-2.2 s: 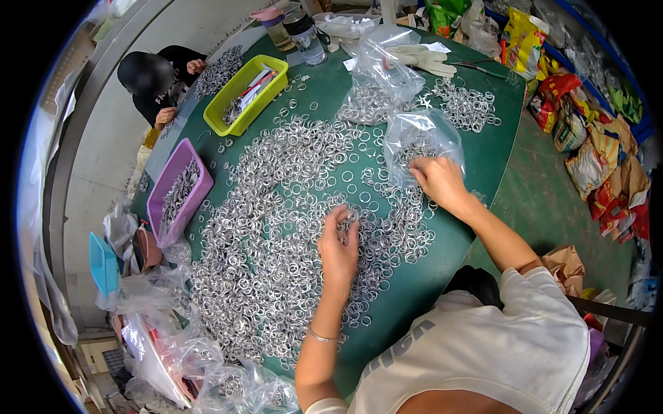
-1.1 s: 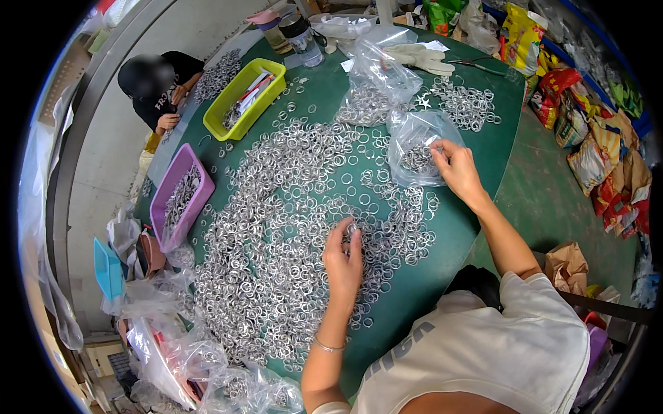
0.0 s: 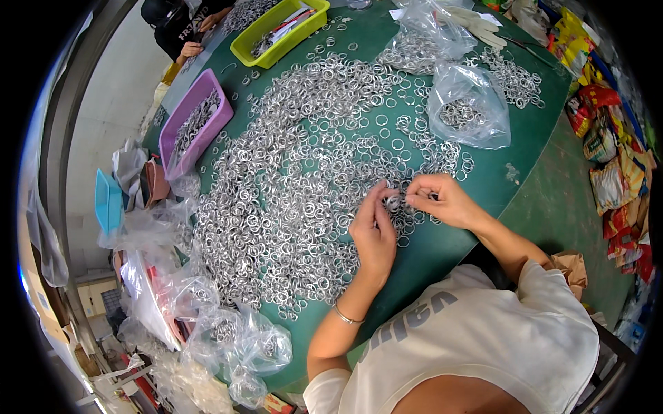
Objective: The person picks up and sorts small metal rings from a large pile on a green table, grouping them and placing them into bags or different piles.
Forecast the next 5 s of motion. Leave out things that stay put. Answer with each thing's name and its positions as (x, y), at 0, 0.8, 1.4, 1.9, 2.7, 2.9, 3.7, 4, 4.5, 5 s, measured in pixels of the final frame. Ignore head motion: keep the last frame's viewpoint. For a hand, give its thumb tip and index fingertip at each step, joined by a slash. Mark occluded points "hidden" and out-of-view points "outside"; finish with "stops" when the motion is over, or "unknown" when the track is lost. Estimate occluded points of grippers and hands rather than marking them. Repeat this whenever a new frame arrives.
handful of metal rings: (391, 204) (377, 229) (365, 242) (355, 254) hidden hidden (327, 214) (340, 251) hidden hidden
bunch of metal rings: hidden hidden hidden hidden (394, 184) (392, 184) (382, 187) (379, 189) hidden hidden
left hand: (382, 199)/(384, 182) (396, 221)/(393, 217) (357, 232)/(363, 241) (344, 235)/(353, 226) (343, 206)/(334, 204) (325, 206)/(321, 209) (333, 203)/(332, 204) (338, 231)/(346, 223) (302, 208)/(302, 191) (340, 255)/(345, 237)
right hand: (407, 201)/(409, 203) (404, 215)/(403, 203) (410, 203)/(406, 203) (394, 200)/(391, 198) (372, 174)/(368, 176) (363, 198)/(353, 190) (362, 196)/(366, 194) (362, 169)/(372, 181) (343, 189)/(323, 183) (372, 217)/(356, 216)

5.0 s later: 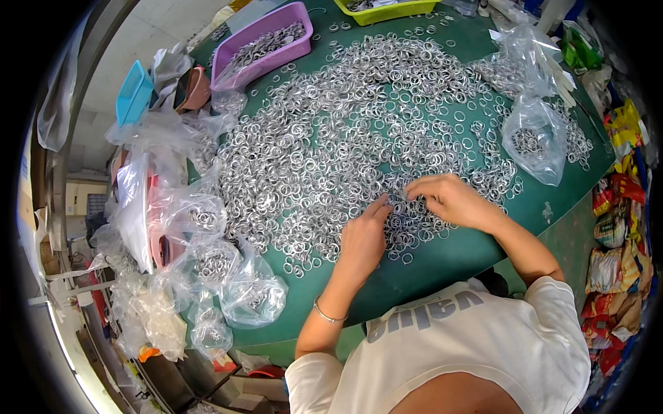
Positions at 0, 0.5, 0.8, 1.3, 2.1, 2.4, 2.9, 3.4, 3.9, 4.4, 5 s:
handful of metal rings: hidden hidden hidden hidden (352, 201) (352, 244) (378, 258) (394, 283) (308, 274) (301, 265) (290, 254)
bunch of metal rings: hidden hidden (433, 161) (430, 139) hidden hidden (411, 188) hidden hidden hidden hidden
left hand: (375, 224)/(386, 208) (375, 163)/(372, 156) (375, 162)/(371, 160) (366, 162)/(362, 160) (355, 186)/(355, 171) (349, 214)/(359, 209) (373, 235)/(388, 222) (376, 249)/(396, 244) (312, 255)/(317, 246) (311, 227)/(308, 222) (275, 234)/(286, 232)
right hand: (424, 198)/(410, 191) (395, 160)/(402, 154) (416, 174)/(420, 166) (415, 143)/(416, 146) (399, 172)/(402, 166) (398, 164)/(397, 162) (391, 175)/(394, 189) (385, 292)/(377, 283) (341, 190)/(336, 186) (342, 181)/(332, 183) (341, 182)/(345, 178)

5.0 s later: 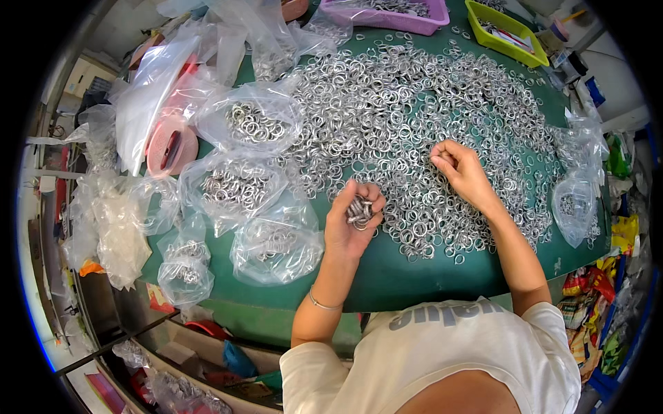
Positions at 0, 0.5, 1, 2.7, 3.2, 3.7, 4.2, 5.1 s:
handful of metal rings: (359, 211) (359, 215) (404, 234) (425, 262) (430, 262) (430, 262) (384, 217) (388, 212)
small bunch of metal rings: hidden hidden hidden (406, 183) (402, 191) (415, 172) (417, 193) (294, 131)
left hand: (351, 182)/(365, 185) (353, 182)/(368, 178) (404, 206)/(423, 212) (440, 235)/(447, 256) (447, 238)/(450, 258) (447, 239)/(449, 257) (404, 206)/(401, 191) (403, 205)/(404, 198)
right hand: (431, 163)/(434, 161) (430, 182)/(430, 177) (402, 191)/(397, 181) (406, 176)/(401, 178) (401, 187)/(390, 185) (414, 174)/(413, 169) (423, 198)/(420, 184) (306, 128)/(297, 129)

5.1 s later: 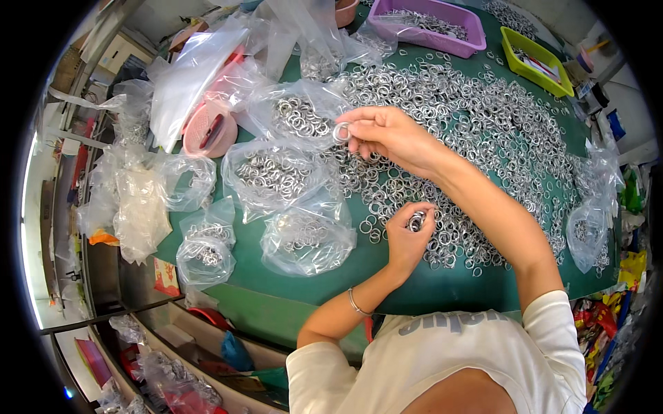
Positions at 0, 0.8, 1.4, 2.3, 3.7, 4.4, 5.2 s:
left hand: (431, 215)/(432, 208) (437, 223)/(435, 215) (393, 199)/(412, 195) (427, 233)/(434, 211) (411, 260)/(412, 248) (413, 265)/(406, 248) (308, 195)/(300, 185)
right hand: (354, 130)/(344, 131) (338, 204)/(327, 186) (463, 235)/(455, 234) (438, 257)/(439, 232) (480, 234)/(474, 238) (476, 243)/(471, 243) (459, 243)/(456, 245)

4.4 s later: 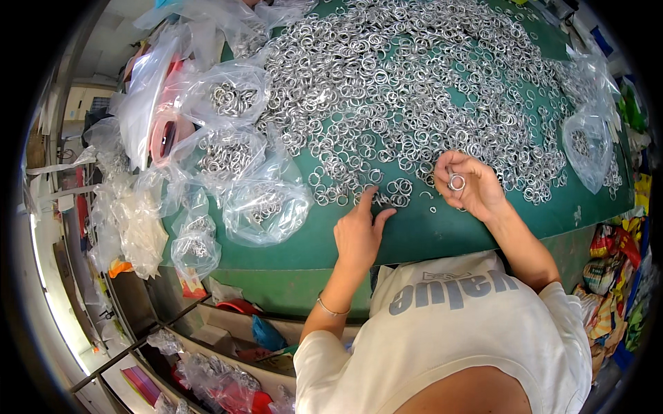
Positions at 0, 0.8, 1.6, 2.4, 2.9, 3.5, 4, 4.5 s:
stack of metal rings: (456, 182) hidden hidden hidden (399, 105) (388, 129) hidden hidden
few metal rings: hidden hidden hidden hidden (319, 141) (331, 161) (342, 179) hidden
left hand: (386, 208)/(373, 192) (250, 165)/(243, 159) (353, 141)/(352, 132) (348, 127)/(348, 115) (325, 136)/(325, 126) (352, 167)/(338, 155) (341, 166)/(340, 156) (328, 178)/(327, 151)
right hand: (447, 171)/(440, 172) (428, 175)/(428, 178) (382, 138)/(390, 126) (386, 141)/(383, 134) (385, 112)/(381, 112) (375, 133)/(377, 135) (344, 122)/(344, 116) (359, 128)/(367, 133)

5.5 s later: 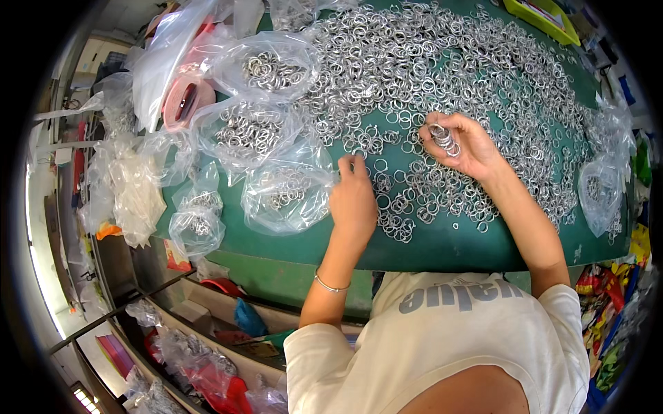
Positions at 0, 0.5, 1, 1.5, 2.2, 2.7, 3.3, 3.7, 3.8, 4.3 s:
stack of metal rings: (443, 139) (429, 149) (416, 159) hidden hidden (436, 163) hidden hidden hidden (449, 173)
few metal rings: hidden hidden (371, 184) (357, 192) (374, 190) (386, 189) (385, 195) (393, 194) (393, 196) hidden
left hand: (360, 190)/(360, 167) (362, 210)/(371, 184) (383, 176)/(382, 163) (369, 180)/(368, 167) (385, 183)/(384, 172) (407, 177)/(407, 169) (402, 177)/(398, 172) (407, 179)/(403, 167) (407, 180)/(405, 167) (346, 183)/(341, 173)
right hand: (437, 119)/(433, 129) (376, 165)/(368, 156) (396, 163)/(395, 167) (418, 151)/(423, 153) (416, 146)/(418, 142) (416, 161)/(417, 170) (414, 180)/(421, 175) (415, 177)/(422, 172) (414, 178)/(418, 177) (448, 140)/(441, 162)

